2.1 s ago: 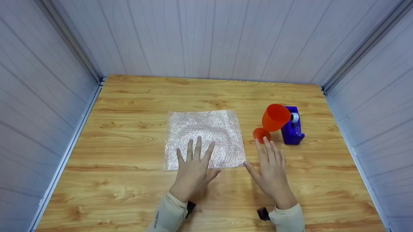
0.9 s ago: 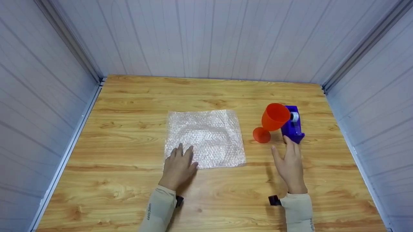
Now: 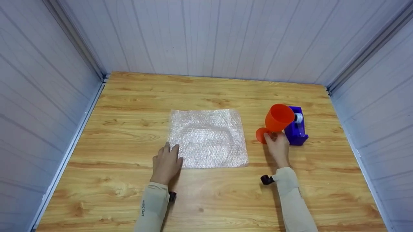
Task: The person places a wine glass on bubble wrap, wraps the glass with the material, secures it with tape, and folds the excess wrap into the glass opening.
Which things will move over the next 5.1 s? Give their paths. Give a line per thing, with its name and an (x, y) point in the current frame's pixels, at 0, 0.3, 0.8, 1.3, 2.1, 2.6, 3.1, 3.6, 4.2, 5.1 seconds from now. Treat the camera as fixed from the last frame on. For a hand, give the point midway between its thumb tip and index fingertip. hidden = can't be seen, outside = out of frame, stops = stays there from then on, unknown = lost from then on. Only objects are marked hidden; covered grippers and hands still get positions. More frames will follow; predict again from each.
orange plastic wine glass: (276, 122) (275, 123) (268, 117) (261, 110) (254, 116) (246, 118) (229, 121) (207, 127) (191, 133) (188, 134)
clear bubble wrap sheet: (208, 139) (208, 139) (208, 138) (208, 138) (219, 143) stops
left hand: (178, 150) (178, 150) (178, 150) (178, 151) (188, 155) (185, 152) (177, 144) stops
right hand: (265, 133) (265, 132) (259, 125) (252, 119) (246, 126) (235, 131) (220, 136) (202, 143) (188, 148) (184, 149)

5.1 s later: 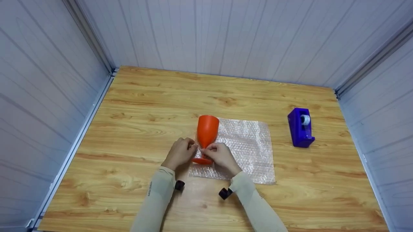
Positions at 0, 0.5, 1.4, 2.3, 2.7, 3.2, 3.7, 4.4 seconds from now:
orange plastic wine glass: (206, 137) (206, 137) (207, 136) (212, 137) (214, 138) (217, 138) (220, 139) (222, 139)
left hand: (194, 144) (194, 138) (196, 127) (208, 126) (211, 126) (214, 128) (215, 128) (214, 123)
right hand: (200, 151) (206, 142) (211, 134) (219, 135) (219, 134) (221, 134) (224, 133) (228, 134)

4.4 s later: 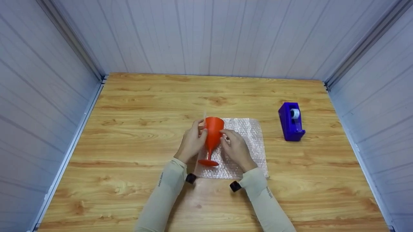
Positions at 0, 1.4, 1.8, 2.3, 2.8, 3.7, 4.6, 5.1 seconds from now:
orange plastic wine glass: (213, 138) (217, 138) (218, 138) (219, 139) (220, 139) (220, 138) (223, 138) (225, 139)
left hand: (204, 123) (211, 130) (212, 129) (212, 129) (213, 129) (215, 128) (219, 129) (220, 128)
right hand: (219, 133) (223, 133) (223, 134) (224, 133) (223, 135) (225, 136) stops

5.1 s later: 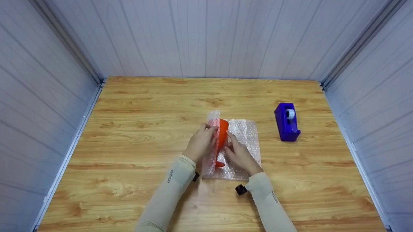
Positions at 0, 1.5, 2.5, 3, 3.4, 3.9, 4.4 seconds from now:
right hand: (223, 138) (224, 135) (226, 133) (226, 134) (229, 134) (231, 135) (233, 135)

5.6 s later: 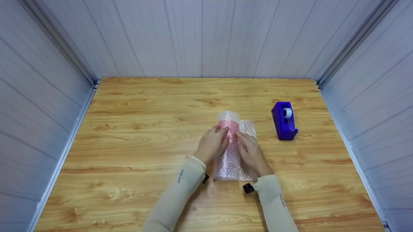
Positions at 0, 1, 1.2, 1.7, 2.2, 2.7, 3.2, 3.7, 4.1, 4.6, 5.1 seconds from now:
left hand: (226, 131) (222, 129) (222, 130) (222, 131) (223, 131) (224, 132) (230, 132) (233, 132) (234, 132) (237, 133) (240, 135)

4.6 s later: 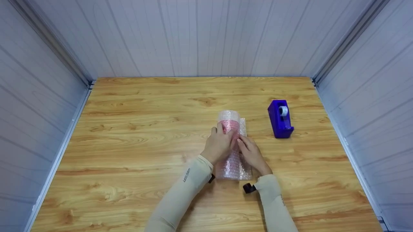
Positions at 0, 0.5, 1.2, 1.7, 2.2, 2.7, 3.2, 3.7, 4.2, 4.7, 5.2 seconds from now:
orange plastic wine glass: (229, 140) (232, 141) (234, 141) (234, 141) (233, 141) (233, 142) (233, 142) (233, 141) (230, 141) (226, 142) (221, 143)
clear bubble wrap sheet: (232, 146) (233, 146) (234, 146) (234, 146) (233, 147) (233, 147) (233, 146) (232, 146) (230, 147) (227, 147) (222, 147)
left hand: (234, 132) (236, 134) (235, 133) (235, 131) (234, 132) (236, 131) (236, 131) (234, 131) (229, 131) (220, 132) (213, 130)

